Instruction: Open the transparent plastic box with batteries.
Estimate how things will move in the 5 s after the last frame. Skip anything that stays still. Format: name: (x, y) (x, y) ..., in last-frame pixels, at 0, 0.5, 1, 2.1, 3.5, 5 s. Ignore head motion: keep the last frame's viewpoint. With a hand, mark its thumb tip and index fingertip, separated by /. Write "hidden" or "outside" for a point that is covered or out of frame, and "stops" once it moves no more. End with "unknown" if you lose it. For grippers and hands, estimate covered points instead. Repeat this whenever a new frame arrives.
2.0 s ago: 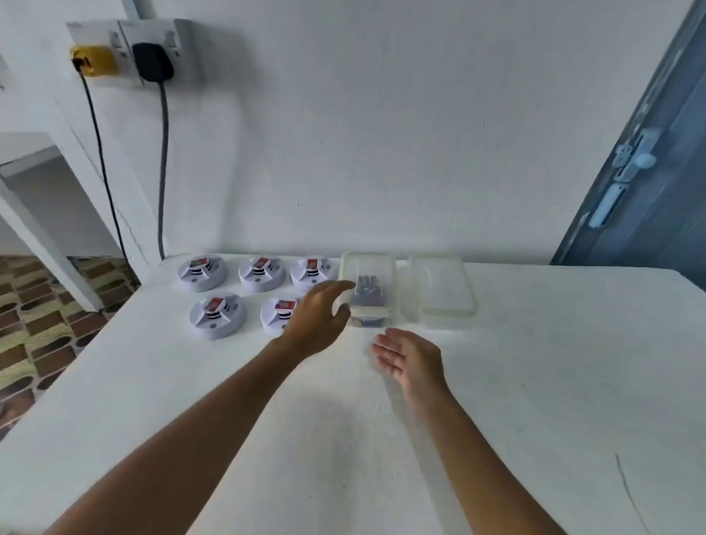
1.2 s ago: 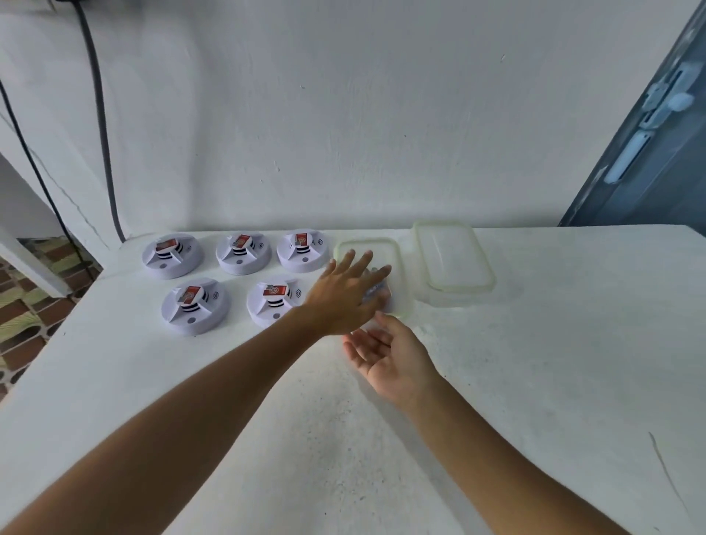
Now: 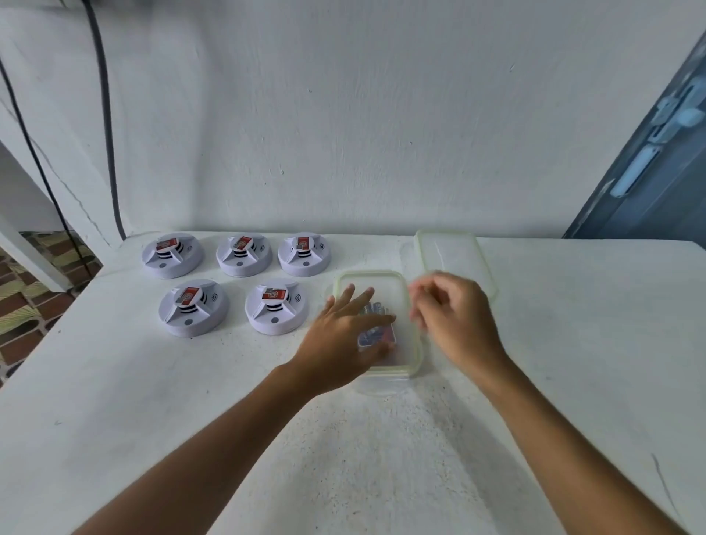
clear plastic box with batteries: (376, 330) (371, 345) (370, 345) (375, 347) (373, 348) (376, 362)
clear lid with green rim: (376, 322) (371, 337) (370, 336) (376, 336) (374, 338) (376, 348)
left hand: (394, 342)/(397, 313) (362, 352)/(375, 342) (342, 344)/(357, 323) (340, 346)/(355, 320) (378, 337)/(376, 290) (375, 348)/(364, 329)
right hand: (417, 291)/(406, 299) (375, 314)/(376, 289) (386, 364)/(394, 344) (373, 368)/(360, 379) (379, 360)/(396, 352) (390, 313)/(383, 316)

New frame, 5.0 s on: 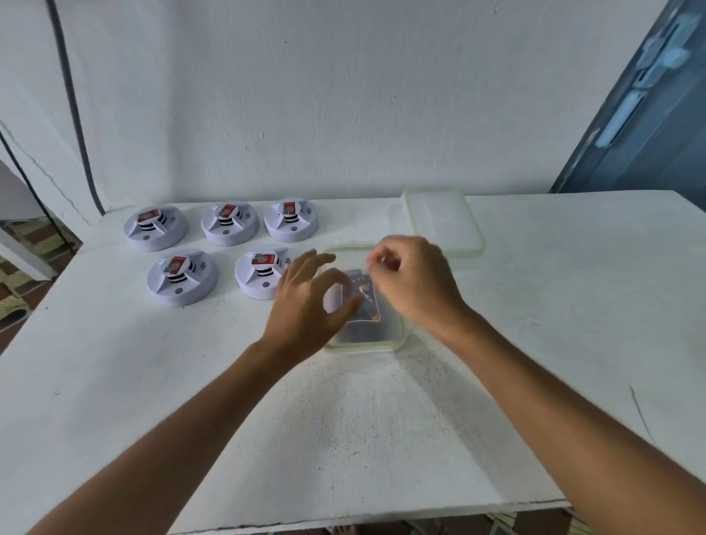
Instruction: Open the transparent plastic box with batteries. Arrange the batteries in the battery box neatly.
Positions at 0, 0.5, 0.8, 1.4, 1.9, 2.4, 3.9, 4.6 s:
clear plastic box with batteries: (363, 308) (357, 307) (357, 294) (360, 285) (361, 290) (353, 288) (365, 324) (351, 297)
clear lid with green rim: (363, 297) (358, 301) (356, 288) (360, 278) (362, 282) (355, 280) (330, 241) (231, 199)
left hand: (361, 296)/(350, 282) (335, 303)/(336, 287) (337, 287)/(337, 254) (335, 277)/(348, 250) (336, 284)/(349, 254) (332, 281)/(345, 251) (315, 218)/(297, 195) (210, 197)/(205, 159)
right hand: (374, 261)/(368, 264) (369, 278)/(379, 254) (375, 292)/(391, 279) (348, 306)/(344, 318) (345, 311)/(337, 328) (348, 262)/(343, 250) (357, 217)/(367, 215) (355, 355)/(360, 338)

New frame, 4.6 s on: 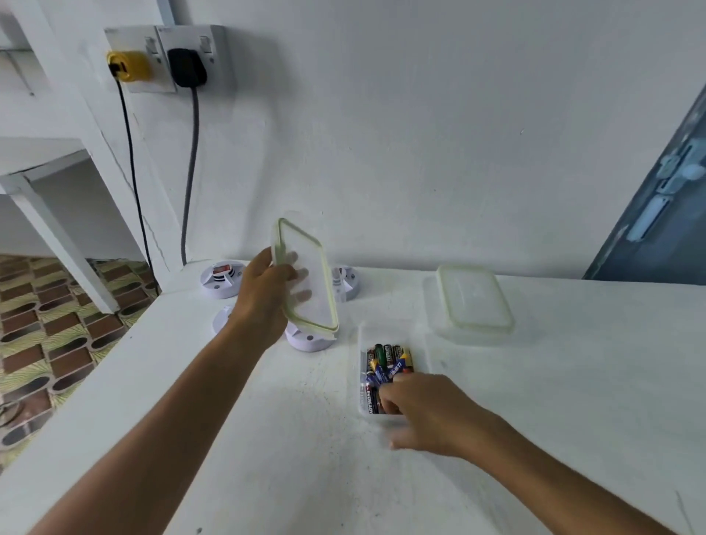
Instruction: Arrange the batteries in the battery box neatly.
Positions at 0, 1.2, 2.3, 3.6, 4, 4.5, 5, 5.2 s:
clear plastic box with batteries: (392, 372) (399, 355) (405, 362) (407, 312) (406, 307) (413, 309) stops
clear lid with green rim: (306, 278) (387, 364) (406, 377) (407, 326) (407, 321) (423, 319) (442, 316) (442, 316)
empty clear plastic box: (471, 309) (471, 309) (471, 309) (471, 309) (471, 309) (471, 309) (505, 313) (542, 315)
clear lid with green rim: (474, 298) (474, 298) (474, 298) (474, 298) (474, 298) (474, 298) (507, 304) (544, 305)
left hand: (290, 275)/(293, 248) (356, 359)/(369, 366) (378, 425)/(374, 395) (392, 370)/(378, 329) (391, 364)/(379, 323) (448, 339)/(451, 316) (495, 345)/(496, 301) (532, 346)/(531, 302)
right hand: (390, 429)/(396, 413) (405, 425)/(408, 411) (464, 422)/(453, 399) (418, 365)/(429, 339) (419, 360)/(428, 332) (504, 315)/(515, 304) (504, 317)/(504, 323) (540, 318)/(540, 321)

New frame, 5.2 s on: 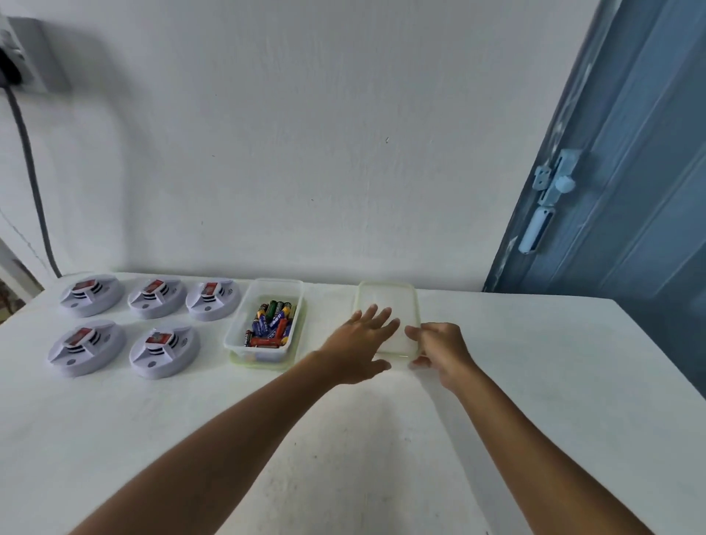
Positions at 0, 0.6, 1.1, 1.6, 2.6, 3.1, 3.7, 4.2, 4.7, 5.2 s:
clear plastic box with batteries: (267, 320) (267, 320) (267, 320) (286, 318) (307, 316) stops
clear lid with green rim: (268, 333) (268, 333) (268, 333) (261, 326) (298, 323) (320, 322) stops
empty clear plastic box: (386, 328) (446, 330) (383, 320) (383, 320) (383, 320) (427, 317) (436, 336) (435, 332) (426, 328) (427, 330)
clear lid with green rim: (386, 318) (448, 321) (383, 310) (383, 310) (383, 310) (428, 308) (438, 326) (436, 324) (428, 320) (429, 321)
left hand: (390, 358)/(398, 311) (434, 380)/(442, 309) (261, 379)/(242, 316) (252, 368)/(255, 349) (321, 317)/(329, 307) (426, 320)/(438, 307) (431, 335)/(445, 321) (419, 332)/(431, 321) (409, 328)/(418, 310) (413, 335)/(420, 314)
right hand: (405, 328)/(406, 331) (466, 318)/(481, 297) (280, 376)/(310, 330) (280, 367)/(297, 339) (378, 331)/(377, 323) (425, 350)/(425, 359) (477, 330)/(485, 342) (444, 335)/(446, 343) (419, 337)/(420, 346) (439, 336)/(466, 352)

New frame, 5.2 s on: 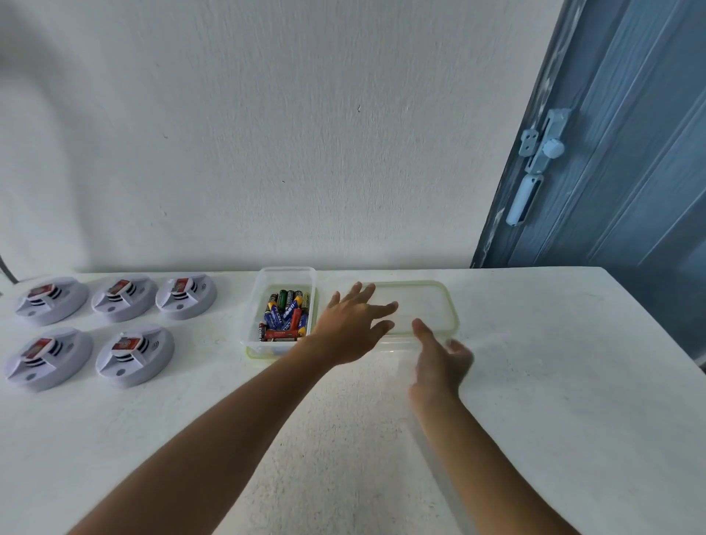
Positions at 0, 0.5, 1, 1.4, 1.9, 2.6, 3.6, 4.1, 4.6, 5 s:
empty clear plastic box: (402, 319) (401, 322) (390, 309) (390, 313) (390, 316) (392, 308) (401, 310) (405, 311) (388, 333) (390, 328)
clear lid with green rim: (403, 309) (402, 313) (390, 299) (390, 303) (391, 306) (392, 300) (402, 301) (406, 301) (389, 324) (391, 319)
left hand: (390, 321)/(396, 298) (414, 334)/(385, 300) (388, 305)/(384, 274) (392, 309)/(384, 277) (397, 311)/(388, 284) (389, 352)/(371, 326) (374, 317)/(357, 299) (376, 318)/(362, 297) (373, 317)/(350, 275) (379, 325)/(369, 305)
right hand: (417, 321)/(446, 333) (414, 290)/(410, 279) (402, 319)/(426, 298) (388, 335)/(388, 349) (417, 324)/(445, 322) (409, 282)/(414, 266) (406, 319)/(407, 331) (465, 285)/(495, 285) (446, 319)/(453, 316) (415, 330)/(426, 330)

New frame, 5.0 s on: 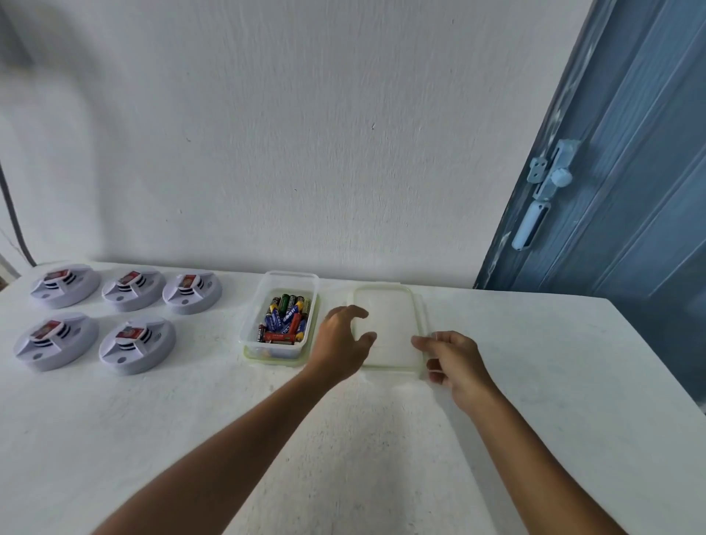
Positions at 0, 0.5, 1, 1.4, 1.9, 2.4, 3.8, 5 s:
empty clear plastic box: (386, 335) (390, 338) (401, 312) (425, 301) (386, 320) (382, 321) (375, 317) (339, 320)
clear lid with green rim: (387, 327) (374, 282) (337, 273) (380, 324) (383, 334) (381, 335) (373, 331) (336, 332)
left hand: (375, 332)/(367, 312) (382, 246)/(364, 237) (328, 272)/(329, 251) (360, 315)/(362, 307) (358, 298)/(351, 290) (374, 366)/(355, 321) (356, 364)/(349, 335) (163, 367)/(178, 317)
right hand: (411, 340)/(422, 341) (380, 267)/(387, 262) (407, 365)/(401, 357) (399, 346)/(392, 326) (374, 348)/(361, 319) (400, 376)/(404, 344) (387, 373)/(400, 353) (161, 343)/(162, 301)

